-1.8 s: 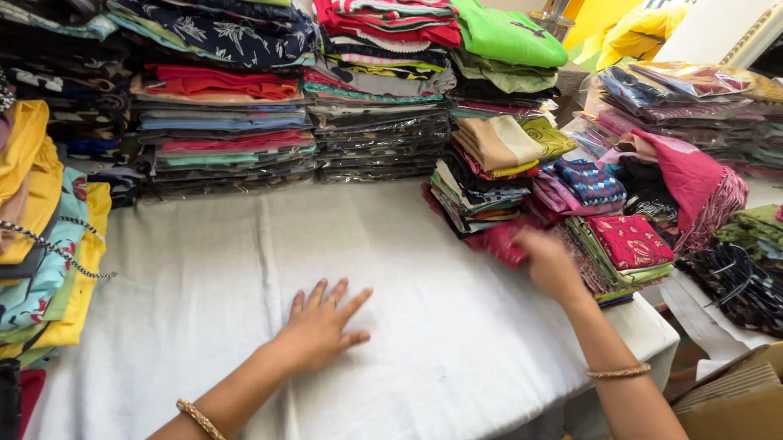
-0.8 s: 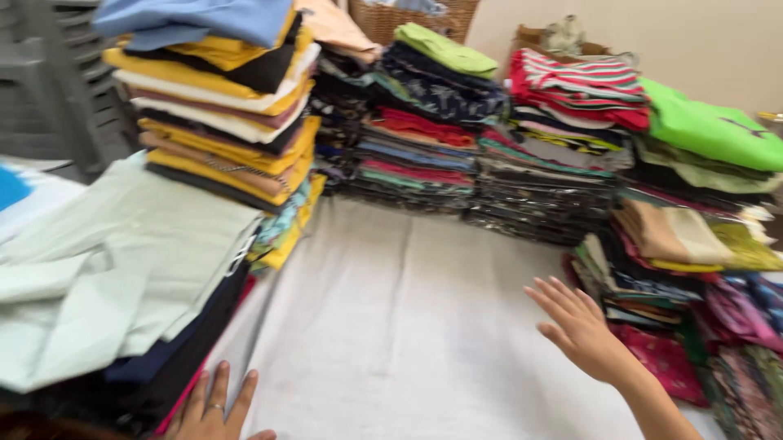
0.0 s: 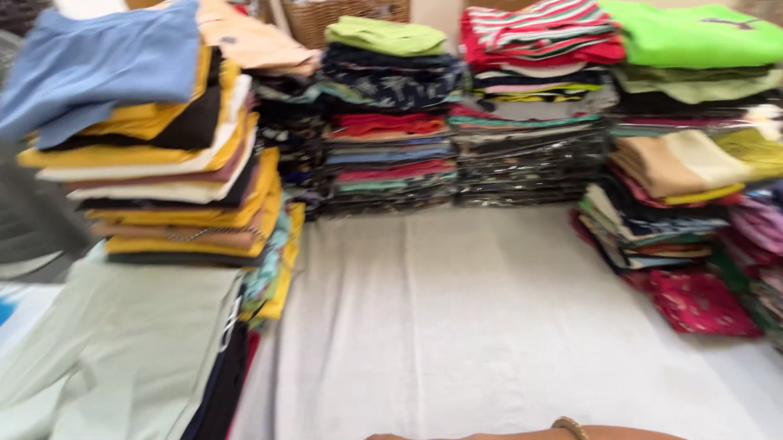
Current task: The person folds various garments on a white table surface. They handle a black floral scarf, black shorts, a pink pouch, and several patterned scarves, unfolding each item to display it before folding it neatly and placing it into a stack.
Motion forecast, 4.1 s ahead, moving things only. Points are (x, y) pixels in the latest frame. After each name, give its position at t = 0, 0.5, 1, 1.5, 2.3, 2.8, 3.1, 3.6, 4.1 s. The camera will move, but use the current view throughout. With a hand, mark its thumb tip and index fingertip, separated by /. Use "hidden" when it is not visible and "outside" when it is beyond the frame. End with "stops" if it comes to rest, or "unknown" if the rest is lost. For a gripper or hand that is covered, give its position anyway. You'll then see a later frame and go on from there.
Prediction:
black floral scarf: hidden hidden hidden (437, 325) (477, 244) (440, 269) (451, 259) (453, 338) (453, 366)

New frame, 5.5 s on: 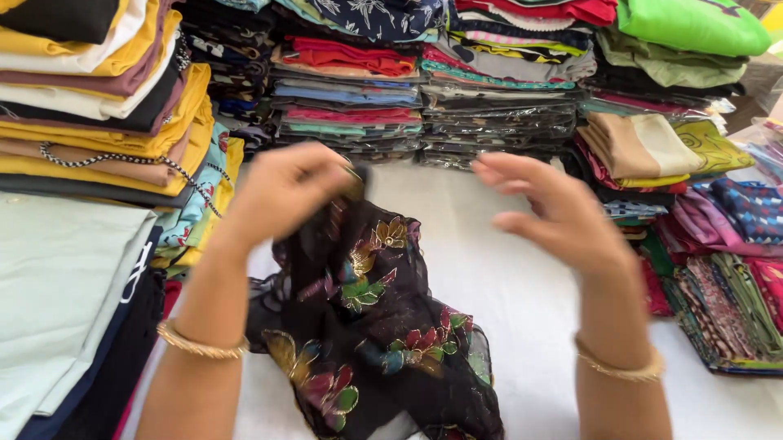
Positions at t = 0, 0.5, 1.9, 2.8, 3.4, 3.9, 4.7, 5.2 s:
black floral scarf: (373, 324) (367, 283) (401, 310) (406, 308) (403, 337) (408, 320) (394, 326) (453, 307)
left hand: (342, 179)/(344, 175) (277, 170)/(269, 147) (246, 406)/(259, 398) (345, 217)/(343, 202) (293, 220)/(297, 213) (316, 189)/(309, 181) outside/(465, 416) (253, 341)/(276, 308)
right hand: (496, 232)/(487, 169) (505, 210)/(502, 195) (566, 425)/(555, 411) (498, 210)/(501, 200) (539, 269)/(531, 256) (506, 198)/(509, 186) outside/(536, 419) (704, 307)/(706, 295)

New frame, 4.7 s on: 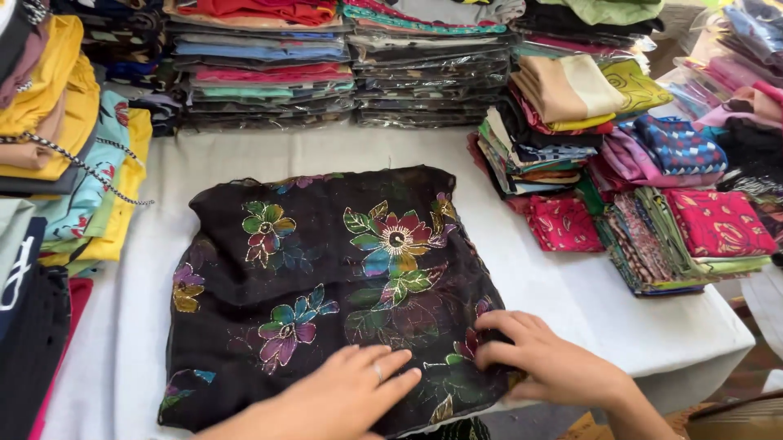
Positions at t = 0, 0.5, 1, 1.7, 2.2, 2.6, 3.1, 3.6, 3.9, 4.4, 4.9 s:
black floral scarf: (336, 293) (386, 268) (418, 207) (342, 208) (354, 230) (355, 231) (343, 221) (360, 217) (345, 251) (348, 234) (347, 220)
left hand: (380, 438)/(413, 371) (163, 333)/(185, 293) outside (185, 95)/(179, 89) (327, 301)/(338, 247) (296, 294)/(310, 280) (304, 293)/(299, 266) (222, 275)/(245, 259) (190, 343)/(223, 319) (237, 337)/(257, 302) (168, 220)/(200, 212)
right hand: (509, 403)/(482, 363) (627, 236)/(629, 224) outside/(780, 2) (442, 94)/(441, 88) (400, 276)/(389, 232) (349, 351)/(345, 284) (473, 269)/(458, 249) (523, 252)/(502, 236) (526, 293)/(498, 282) (537, 244)/(522, 226) (493, 203)/(476, 196)

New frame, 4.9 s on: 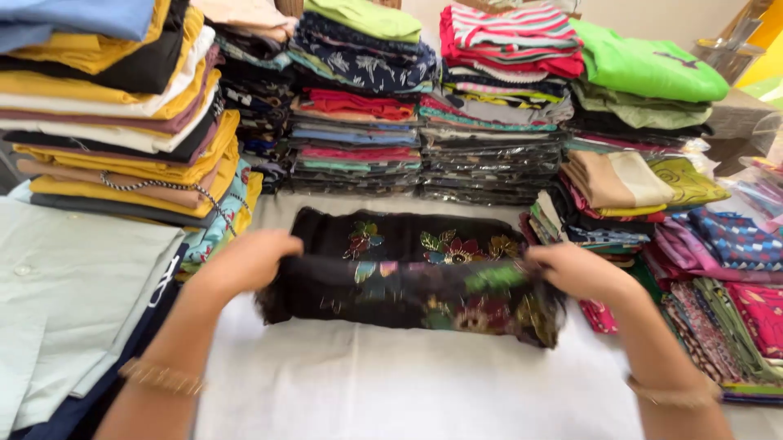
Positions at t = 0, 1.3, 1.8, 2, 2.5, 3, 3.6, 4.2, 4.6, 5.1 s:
black floral scarf: (410, 275) (405, 253) (419, 206) (414, 270) (414, 275) (411, 265) (405, 268) (413, 253) (412, 273) (416, 264)
left hand: (274, 257)/(296, 254) (280, 182)/(287, 182) (278, 213)/(290, 215) (272, 283)/(287, 284) (291, 242)/(304, 240) (390, 282)/(388, 252) (358, 300)/(370, 260) (289, 241)/(300, 229) (300, 241)/(294, 231) (295, 247)/(305, 231)
right hand: (547, 274)/(531, 266) (549, 219)/(540, 206) (585, 252)/(559, 229) (567, 309)/(550, 297) (553, 269)/(545, 260) (465, 299)/(458, 266) (532, 293)/(520, 277) (555, 245)/(545, 242) (541, 254)/(540, 257) (550, 257)/(559, 230)

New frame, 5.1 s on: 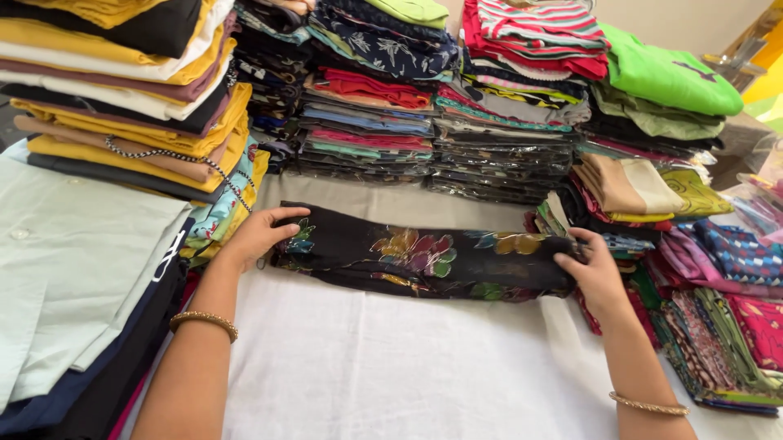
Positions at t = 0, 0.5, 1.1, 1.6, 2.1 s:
black floral scarf: (422, 257) (415, 258) (339, 255) (360, 255) (413, 259)
left hand: (300, 232)/(310, 216) (303, 248)/(309, 211) (273, 208)/(283, 201) (303, 234)/(300, 201) (359, 222)/(366, 215)
right hand: (557, 257)/(567, 231) (541, 243)/(548, 227) (340, 206)/(342, 188) (415, 251)/(423, 245) (450, 225)/(454, 217)

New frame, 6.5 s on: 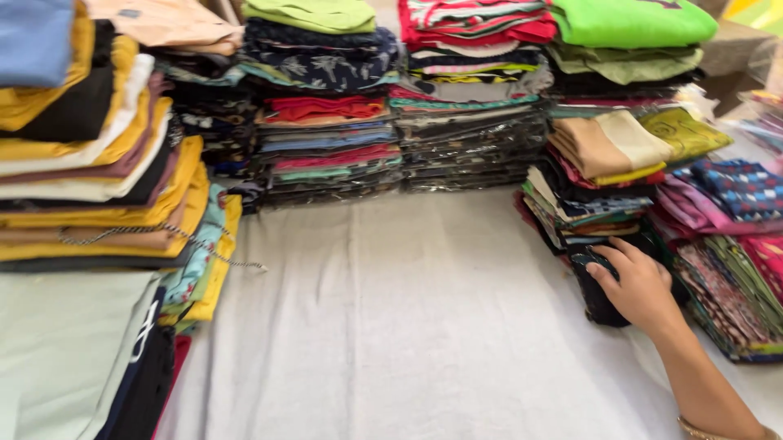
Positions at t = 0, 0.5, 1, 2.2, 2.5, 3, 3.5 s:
black floral scarf: (618, 281) (623, 285) (618, 281) (594, 285) stops
black shorts: hidden hidden (155, 373) (430, 304) (423, 313) (598, 217) (397, 321)
pink pouch: hidden hidden (102, 133) (279, 258) (292, 269) (274, 260) hidden
blue and purple patterned scarf: hidden hidden hidden (237, 219) (243, 295) (232, 282) (223, 283)
right hand: (591, 268)/(598, 250) (593, 267)/(596, 251) (588, 263)/(592, 248) (433, 250)/(432, 229) (408, 288)/(361, 271) (665, 119)/(643, 105) (363, 207)/(331, 144)

